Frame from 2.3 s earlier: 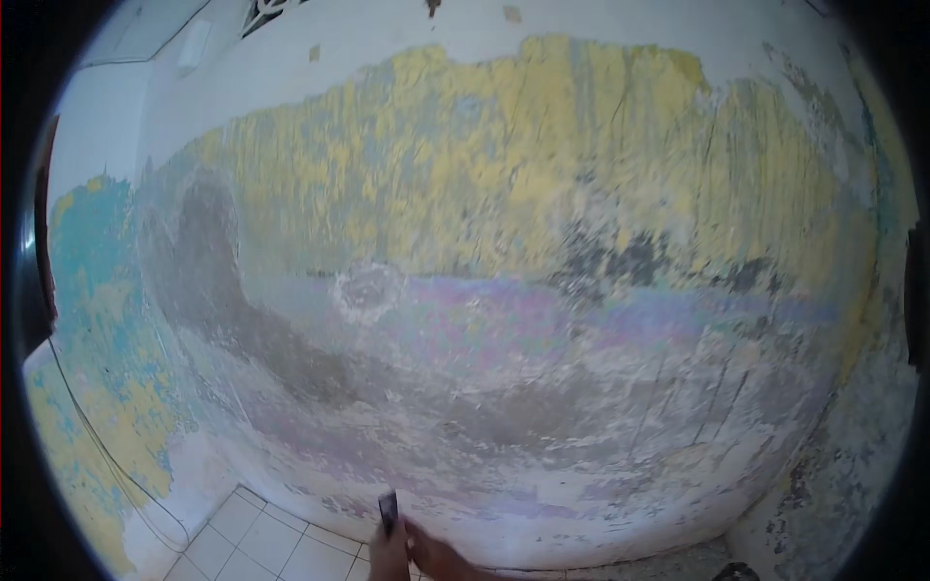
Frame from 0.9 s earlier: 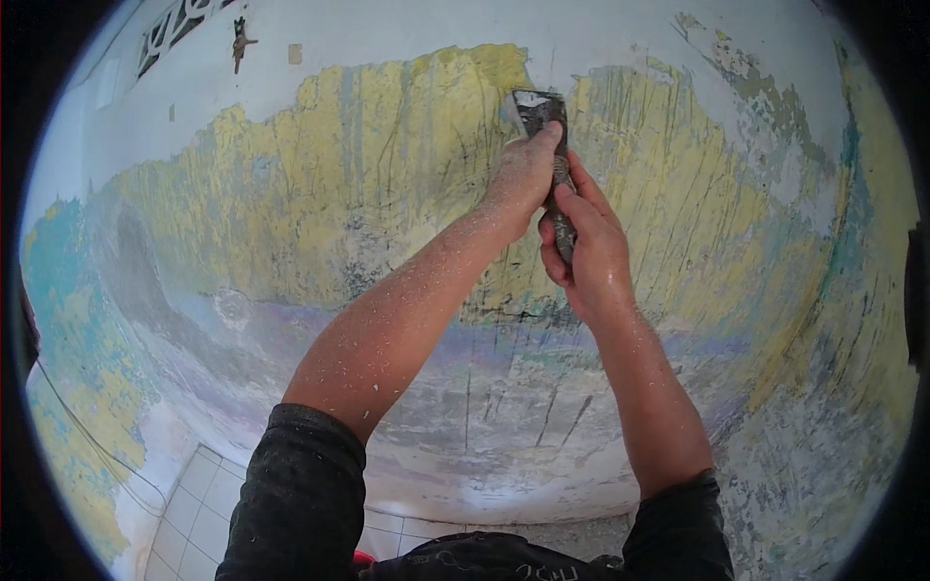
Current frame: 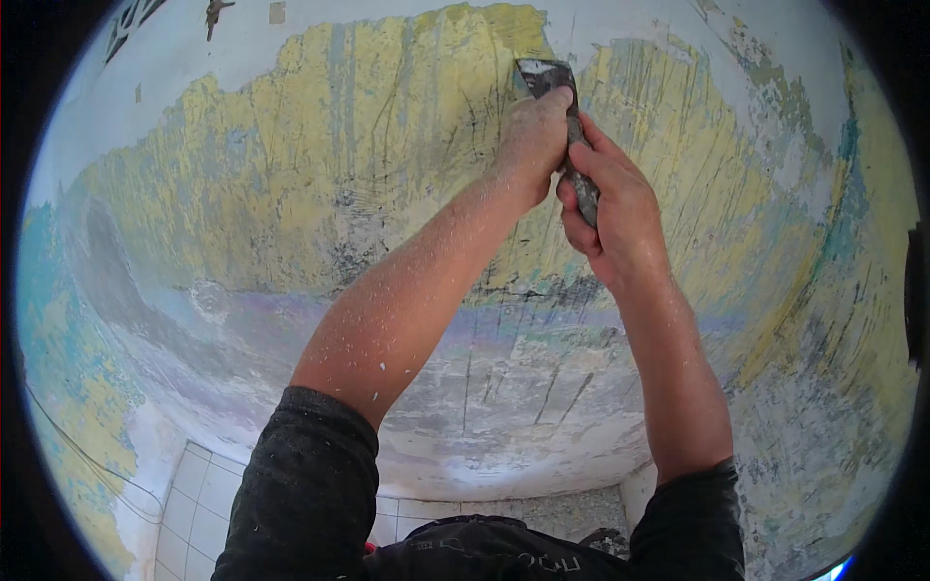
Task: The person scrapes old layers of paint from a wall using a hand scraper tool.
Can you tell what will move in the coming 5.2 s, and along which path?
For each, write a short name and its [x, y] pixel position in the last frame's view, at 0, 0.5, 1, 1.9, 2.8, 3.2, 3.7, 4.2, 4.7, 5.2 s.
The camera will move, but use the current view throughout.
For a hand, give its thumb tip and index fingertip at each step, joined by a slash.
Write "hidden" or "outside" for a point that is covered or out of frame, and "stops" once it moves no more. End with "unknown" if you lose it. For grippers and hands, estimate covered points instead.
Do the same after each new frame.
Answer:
metal paint scraper with dark handle: [567, 123] [573, 97] [602, 102] [672, 69] [683, 54] [691, 63] [682, 102] [674, 68] [712, 105] [736, 152]
left hand: [565, 87]/[571, 103] [565, 70]/[580, 87] [604, 71]/[611, 88] [666, 72]/[667, 70] [684, 77]/[679, 65] [686, 85]/[696, 68] [683, 81]/[688, 96] [664, 52]/[664, 56] [705, 112]/[695, 124] [743, 178]/[758, 166]
right hand: [578, 148]/[577, 121] [589, 118]/[580, 100] [615, 117]/[603, 93] [684, 83]/[667, 58] [703, 83]/[682, 62] [711, 66]/[689, 45] [710, 106]/[685, 79] [706, 82]/[685, 57] [724, 157]/[729, 120] [744, 196]/[755, 176]

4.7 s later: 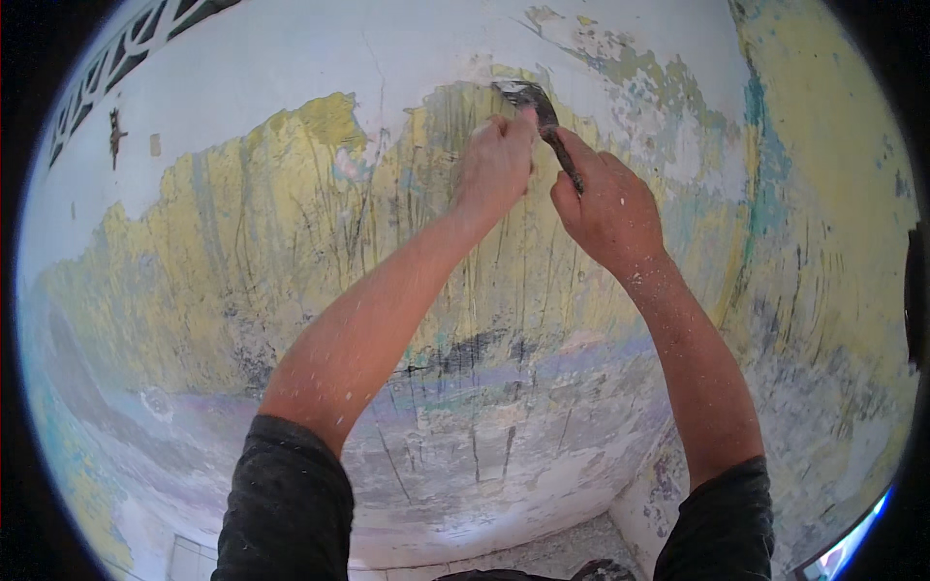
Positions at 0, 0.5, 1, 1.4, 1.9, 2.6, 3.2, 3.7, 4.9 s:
metal paint scraper with dark handle: [546, 125] [593, 165] [603, 169] [607, 167] [607, 146] [603, 168] [590, 151] [592, 125] [590, 129]
left hand: [540, 135]/[539, 151] [611, 189]/[623, 171] [640, 189]/[626, 175] [639, 180]/[633, 164] [638, 164]/[638, 148] [631, 186]/[631, 172] [629, 172]/[615, 160] [625, 148]/[616, 134] [625, 146]/[623, 135]
right hand: [568, 177]/[568, 133] [610, 211]/[619, 183] [620, 211]/[629, 196] [626, 201]/[635, 189] [632, 183]/[640, 170] [629, 209]/[638, 193] [612, 195]/[619, 181] [611, 168]/[621, 161] [620, 158]/[630, 148]

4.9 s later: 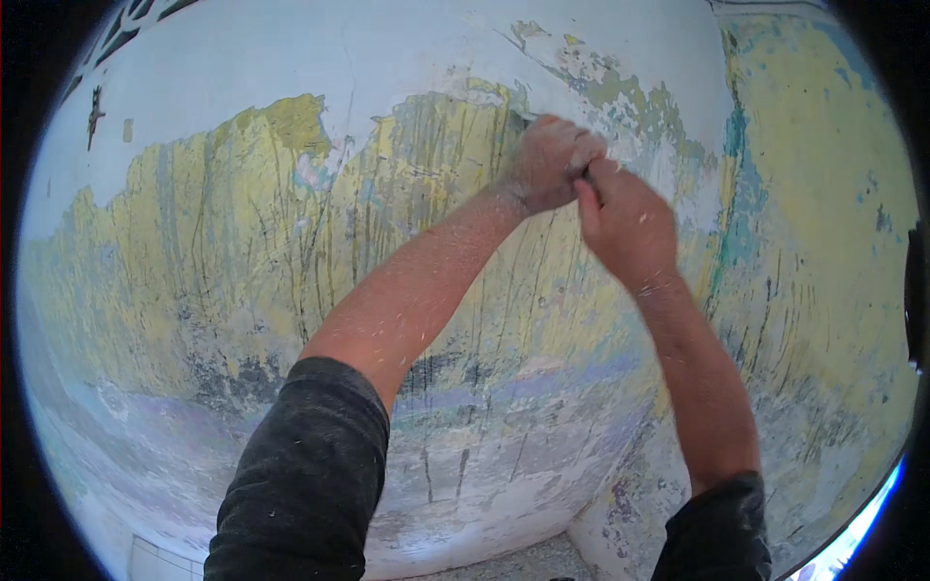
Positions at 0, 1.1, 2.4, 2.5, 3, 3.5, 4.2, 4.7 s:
metal paint scraper with dark handle: [559, 151] [550, 140] [559, 117] [567, 96] [562, 123] [530, 112] [468, 138] [445, 142]
left hand: [594, 170]/[593, 159] [577, 153]/[574, 141] [589, 130]/[591, 114] [591, 121]/[596, 107] [588, 138]/[593, 123] [560, 127]/[559, 112] [519, 134]/[496, 131] [509, 139]/[484, 143]
right hand: [588, 182]/[599, 173] [562, 176]/[577, 165] [584, 142]/[594, 138] [595, 123]/[604, 118] [588, 149]/[594, 142] [563, 145]/[568, 133] [514, 164]/[510, 147] [504, 179]/[497, 157]

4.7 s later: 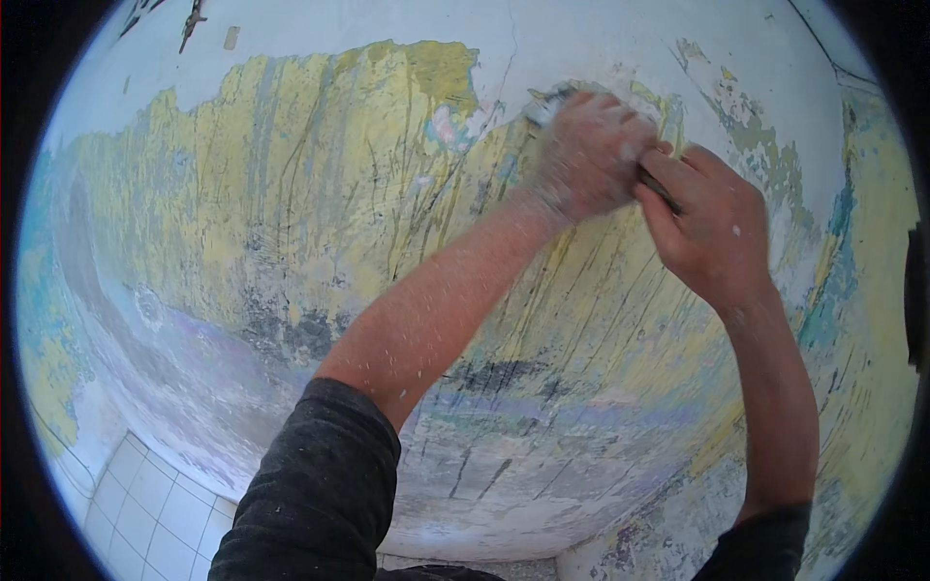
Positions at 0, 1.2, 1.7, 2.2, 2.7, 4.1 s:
metal paint scraper with dark handle: [607, 142] [618, 129] [638, 161] [612, 166] [583, 151] [549, 103]
left hand: [671, 161]/[645, 157] [655, 154]/[646, 137] [671, 175]/[667, 157] [643, 180]/[644, 161] [629, 180]/[619, 166] [554, 106]/[554, 86]
right hand: [664, 203]/[663, 177] [663, 177]/[665, 156] [688, 197]/[690, 185] [648, 197]/[650, 183] [624, 198]/[627, 182] [586, 132]/[590, 117]

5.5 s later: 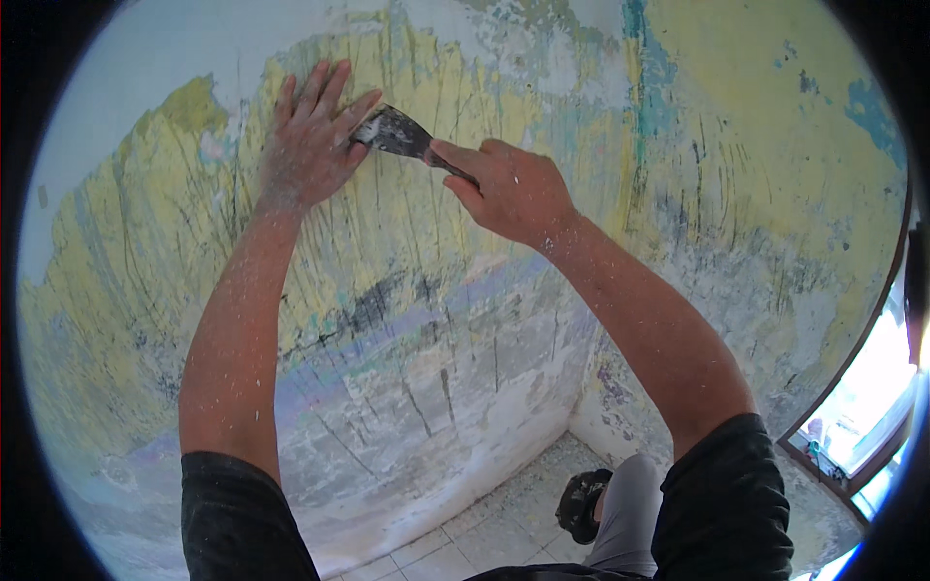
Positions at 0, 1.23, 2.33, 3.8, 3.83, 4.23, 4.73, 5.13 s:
metal paint scraper with dark handle: [411, 142] [609, 139] [611, 151] [585, 48] stops
left hand: [357, 138]/[378, 88] [447, 73]/[443, 25] [468, 108]/[462, 63] [580, 34]/[574, 53] [577, 33]/[572, 55] [575, 34]/[577, 58] stops
right hand: [462, 180]/[448, 148] [608, 155]/[615, 134] [609, 163]/[615, 149] [613, 58]/[589, 57] stops

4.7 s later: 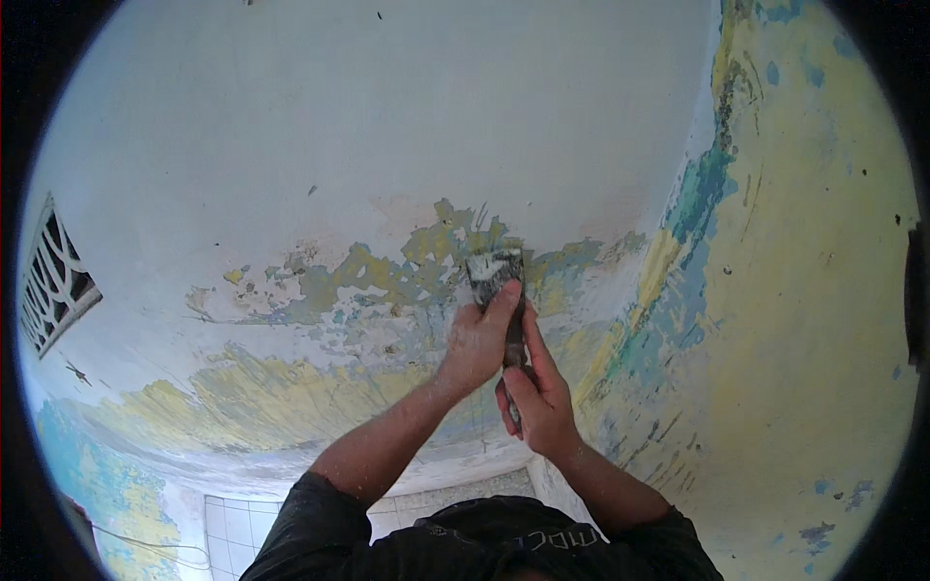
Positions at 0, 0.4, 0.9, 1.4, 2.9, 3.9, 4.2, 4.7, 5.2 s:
metal paint scraper with dark handle: [509, 322] [508, 313] [524, 262] [512, 299] [505, 303] [466, 299] [466, 288] [473, 300] [460, 283]
left hand: [512, 281]/[515, 308] [512, 277]/[513, 304] [528, 221]/[528, 241] [515, 249]/[533, 278] [487, 251]/[517, 286] [447, 260]/[482, 290] [443, 246]/[480, 275] [448, 259]/[489, 286] [446, 243]/[479, 272]
right hand: [511, 367]/[528, 309] [508, 363]/[528, 303] [530, 316]/[547, 250] [520, 351]/[533, 284] [520, 364]/[523, 304] [496, 375]/[491, 311] [497, 356]/[492, 292] [502, 374]/[495, 309] [496, 364]/[490, 294]

